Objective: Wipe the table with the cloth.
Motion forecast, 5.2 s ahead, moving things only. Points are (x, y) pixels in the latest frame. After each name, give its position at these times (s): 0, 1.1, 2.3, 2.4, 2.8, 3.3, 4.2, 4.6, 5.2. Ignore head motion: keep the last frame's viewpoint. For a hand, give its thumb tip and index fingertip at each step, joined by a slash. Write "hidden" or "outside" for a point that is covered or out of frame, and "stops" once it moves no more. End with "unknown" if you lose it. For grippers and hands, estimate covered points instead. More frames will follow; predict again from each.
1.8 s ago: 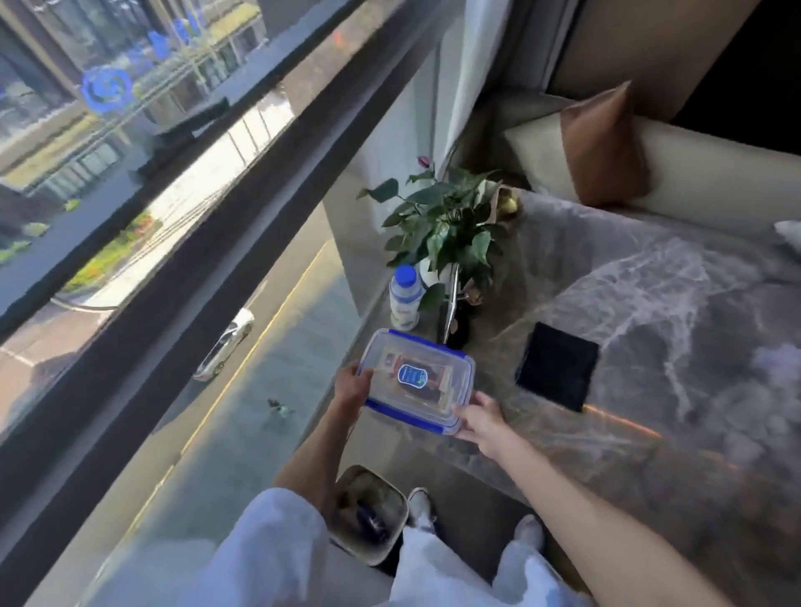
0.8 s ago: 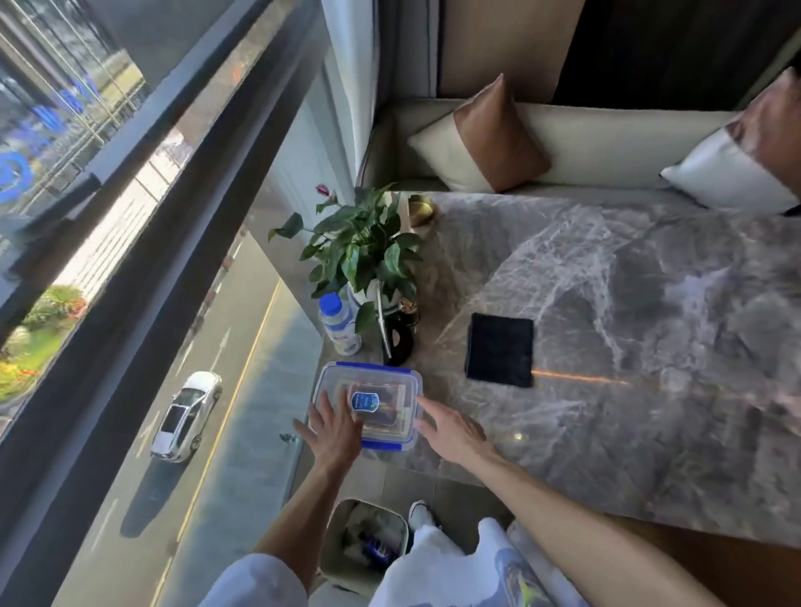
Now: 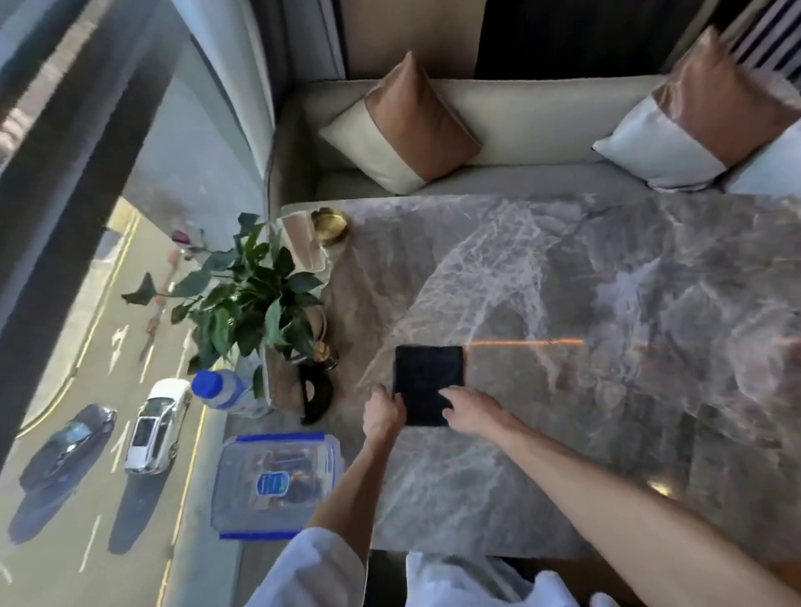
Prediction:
dark folded cloth: (428, 383) (540, 374) (696, 313) (711, 283) (692, 223) (627, 269) (604, 300) (604, 303) (583, 308)
left hand: (397, 397)/(390, 401) (565, 378)/(568, 372) (706, 329)/(686, 310) (629, 327)/(606, 313) (542, 327)/(514, 308) (539, 331)/(517, 307) stops
right hand: (444, 408)/(443, 387) (595, 342)/(570, 351) (748, 285)/(708, 295) (757, 255)/(717, 265) (701, 225)/(704, 224) (638, 275)/(632, 258) (610, 320)/(593, 294) (581, 303)/(589, 274) (565, 306)/(571, 279)

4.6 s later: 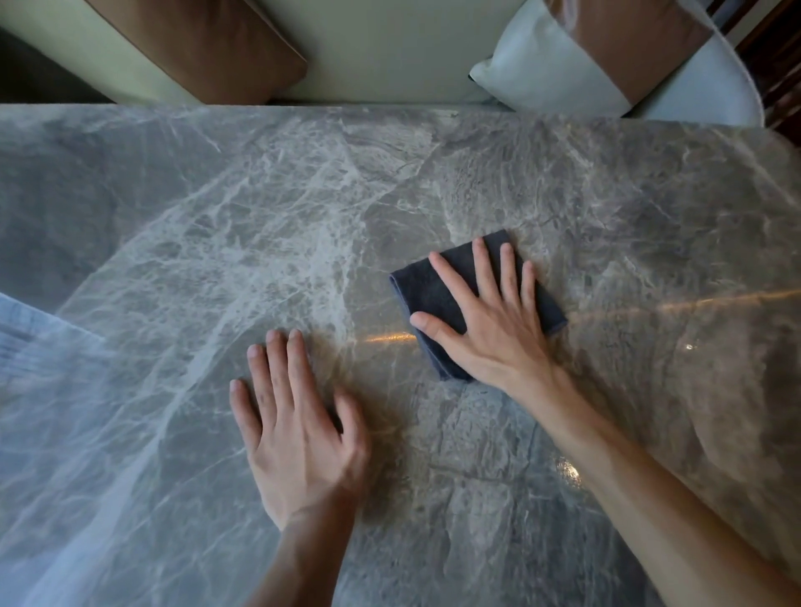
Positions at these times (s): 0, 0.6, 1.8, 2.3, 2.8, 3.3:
dark folded cloth: (473, 304) (442, 311) (611, 280) (633, 254) (645, 281) (543, 256)
right hand: (421, 311)/(439, 249) (390, 321)/(404, 262) (556, 260)/(582, 227) (589, 221)/(616, 199) (596, 247)/(622, 221) (483, 239)/(513, 210)

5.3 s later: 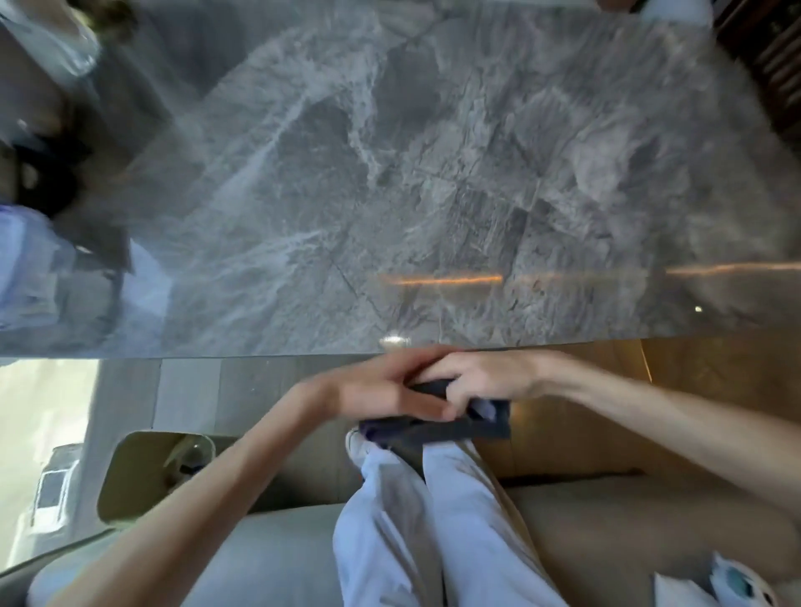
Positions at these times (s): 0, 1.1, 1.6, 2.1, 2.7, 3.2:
dark folded cloth: (438, 418) outside outside (116, 32) (129, 92) (128, 112)
left hand: (452, 407)/(478, 363) outside outside (85, 39)/(104, 50) (104, 140)/(121, 139) (101, 181)/(110, 150)
right hand: (439, 387)/(407, 399) outside outside (149, 77)/(140, 68) (178, 163)/(157, 137) (156, 168)/(156, 139)

